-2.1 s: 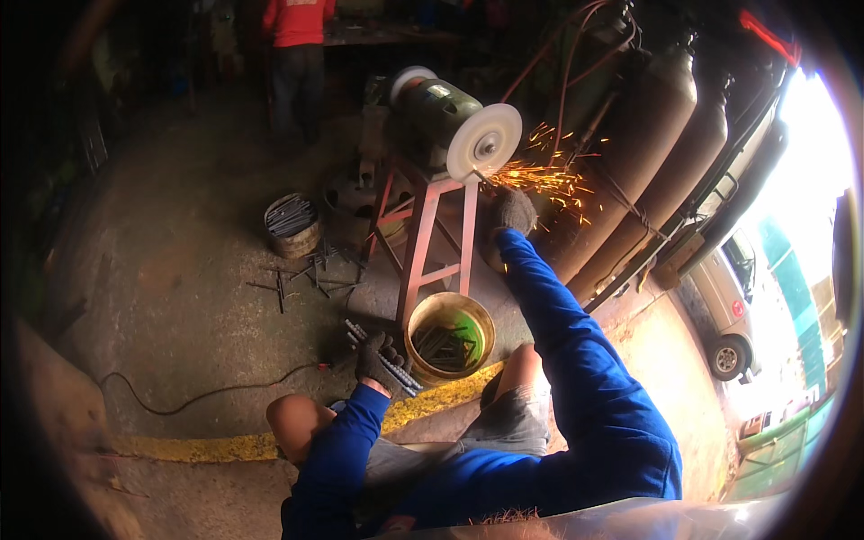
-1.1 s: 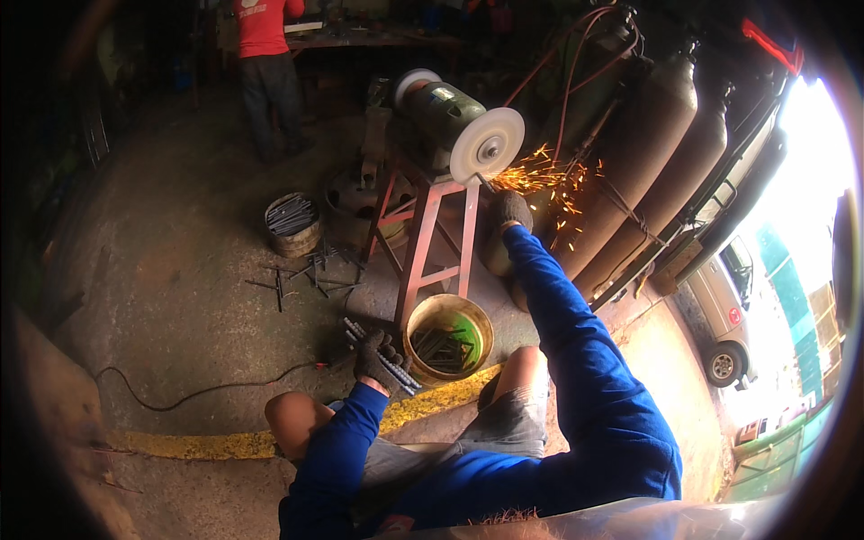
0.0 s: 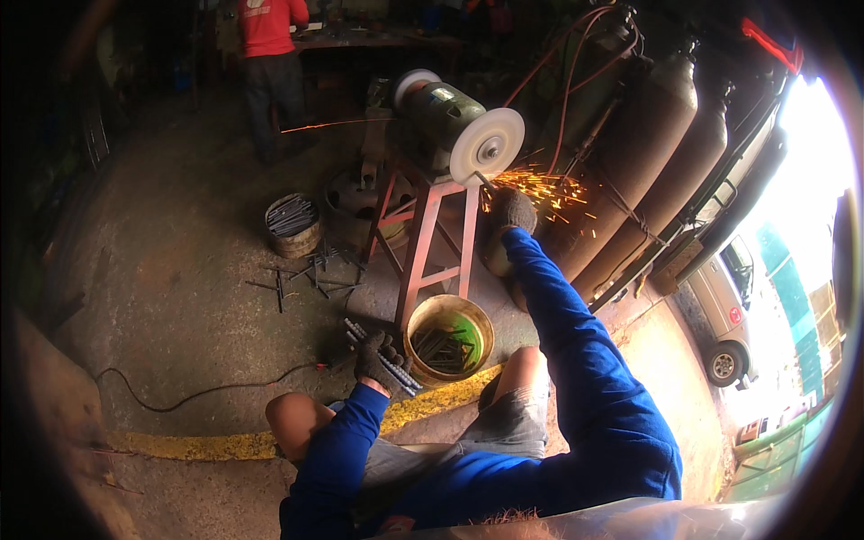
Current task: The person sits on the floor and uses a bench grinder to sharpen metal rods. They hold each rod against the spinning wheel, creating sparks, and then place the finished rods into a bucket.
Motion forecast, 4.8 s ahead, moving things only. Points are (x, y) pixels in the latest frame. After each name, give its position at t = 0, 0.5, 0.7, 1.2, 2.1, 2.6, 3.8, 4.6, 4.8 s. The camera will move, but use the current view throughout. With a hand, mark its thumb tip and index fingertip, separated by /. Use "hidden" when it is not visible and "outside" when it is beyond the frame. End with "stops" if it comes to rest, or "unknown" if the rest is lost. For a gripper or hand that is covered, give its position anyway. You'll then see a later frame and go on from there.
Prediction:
short ribbed steel rod: (487, 184) (487, 184) (490, 184) (485, 183) (507, 246) (497, 202) (489, 186) stops
right hand: (494, 193)/(500, 198) (493, 196)/(497, 198) (495, 195)/(499, 197) (495, 195)/(499, 197) (502, 261)/(501, 255) (504, 219)/(508, 215) (498, 198)/(502, 197) stops

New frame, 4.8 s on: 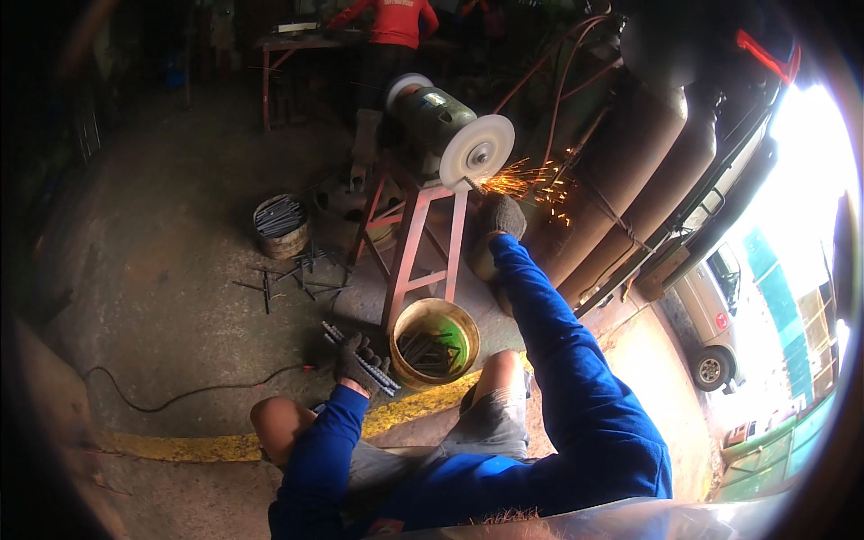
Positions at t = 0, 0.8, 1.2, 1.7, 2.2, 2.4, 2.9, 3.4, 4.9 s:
short ribbed steel rod: (478, 189) (475, 190) (477, 189) (478, 191) (480, 203) (482, 208) (467, 205) (463, 197) (456, 205)
right hand: (482, 198)/(490, 202) (484, 202)/(488, 203) (486, 201)/(487, 199) (483, 201)/(489, 202) (481, 220)/(475, 214) (478, 228)/(471, 221) (464, 223)/(457, 215) (449, 214)/(446, 214) (455, 231)/(454, 224)

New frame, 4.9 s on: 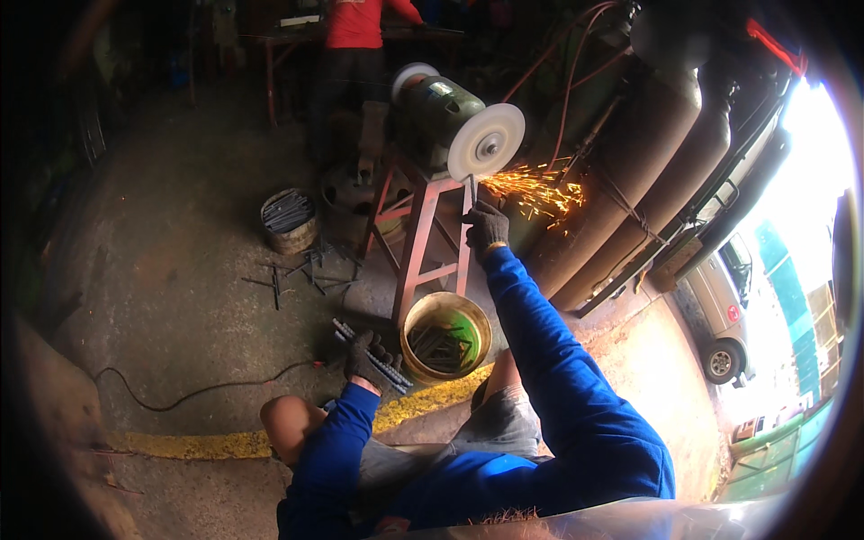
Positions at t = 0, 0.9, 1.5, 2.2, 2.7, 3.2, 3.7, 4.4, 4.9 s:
short ribbed steel rod: (474, 196) (472, 231) (456, 369) (486, 356) (489, 337) (496, 258) (480, 188) (488, 180) (488, 178)
bundle of ribbed steel rods: (371, 355) (374, 351) (365, 363) (355, 359) (362, 356) (374, 350) (384, 345) (384, 349) (391, 349)
left hand: (375, 329)/(378, 337) (371, 328)/(375, 336) (370, 336)/(375, 342) (344, 333)/(354, 338) (341, 325)/(351, 334) (386, 322)/(386, 334) (400, 327)/(402, 332) stops
right hand: (473, 222)/(472, 215) (473, 258)/(471, 248) (452, 376)/(452, 366) (469, 369)/(467, 360) (496, 335)/(483, 328) (489, 277)/(485, 263) (464, 215)/(468, 200) (470, 198)/(472, 191) (463, 204)/(464, 199)

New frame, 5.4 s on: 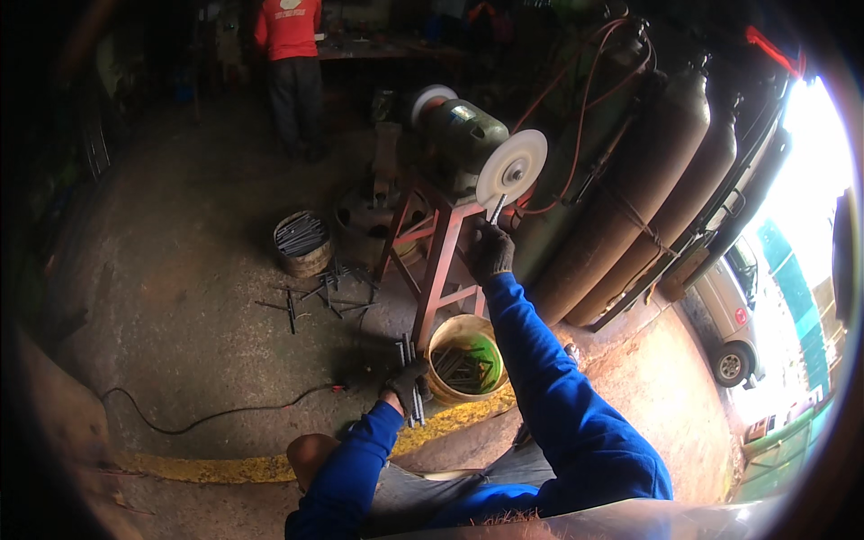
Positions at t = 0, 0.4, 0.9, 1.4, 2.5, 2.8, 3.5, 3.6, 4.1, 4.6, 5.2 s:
short ribbed steel rod: (497, 212) (494, 212) (497, 213) (493, 212) (499, 214) (497, 213) (490, 214) (492, 215) (493, 212) (511, 228) (493, 216)
right hand: (479, 233)/(477, 227) (476, 230)/(473, 226) (478, 235)/(479, 229) (477, 231)/(476, 225) (489, 222)/(484, 223) (482, 229)/(476, 226) (484, 223)/(481, 224) (484, 223)/(481, 222) (473, 228)/(469, 231) (490, 253)/(493, 239) (489, 226)/(481, 226)

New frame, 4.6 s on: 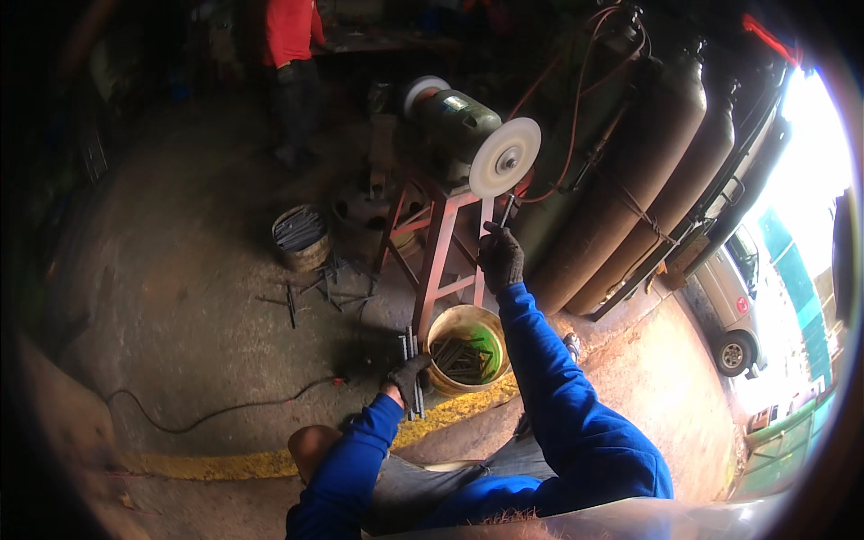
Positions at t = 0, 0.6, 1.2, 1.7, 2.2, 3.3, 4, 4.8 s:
short ribbed steel rod: (505, 216) (486, 205) (486, 204) (480, 204) (486, 219) (505, 207) (459, 310) (451, 402)
bundle of ribbed steel rods: (412, 373) (410, 373) (413, 373) (409, 375) (410, 376) (417, 372) (389, 360) (329, 351)
left hand: (426, 355)/(426, 367) (424, 355)/(423, 365) (428, 355)/(427, 369) (425, 356)/(423, 365) (426, 358)/(429, 366) (431, 355)/(431, 366) (398, 337)/(401, 343) (324, 326)/(329, 333)
right hand: (484, 242)/(487, 228) (483, 214)/(474, 215) (485, 214)/(475, 216) (469, 216)/(472, 223) (477, 232)/(487, 233) (508, 218)/(511, 219) (461, 318)/(449, 321) (433, 389)/(434, 390)

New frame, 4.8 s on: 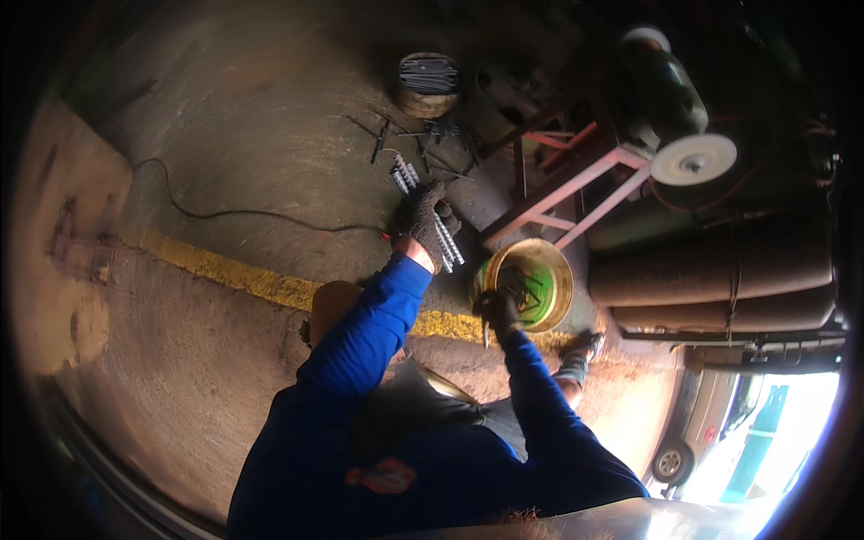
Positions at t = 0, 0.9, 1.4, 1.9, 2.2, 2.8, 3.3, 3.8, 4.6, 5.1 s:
short ribbed steel rod: hidden (485, 246) (644, 198) (662, 211) (669, 209) (667, 193) (669, 182) (664, 183) (649, 195) (652, 180)
bundle of ribbed steel rods: (427, 213) (472, 232) (465, 238) (470, 242) (466, 245) (465, 245) (466, 245) (467, 246) (461, 245) (467, 251)
left hand: (439, 184)/(438, 195) (500, 224)/(507, 230) (480, 214)/(481, 224) (486, 216)/(488, 224) (482, 221)/(483, 229) (483, 223)/(481, 231) (482, 221)/(482, 230) (486, 223)/(486, 230) (480, 221)/(479, 227) (486, 229)/(485, 236)
right hand: (479, 303)/(479, 305) (495, 246)/(491, 239) (619, 195)/(621, 190) (646, 222)/(637, 213) (648, 220)/(640, 212) (658, 197)/(651, 193) (645, 184)/(643, 187) (639, 185)/(639, 185) (630, 190)/(625, 189) (631, 184)/(629, 184)

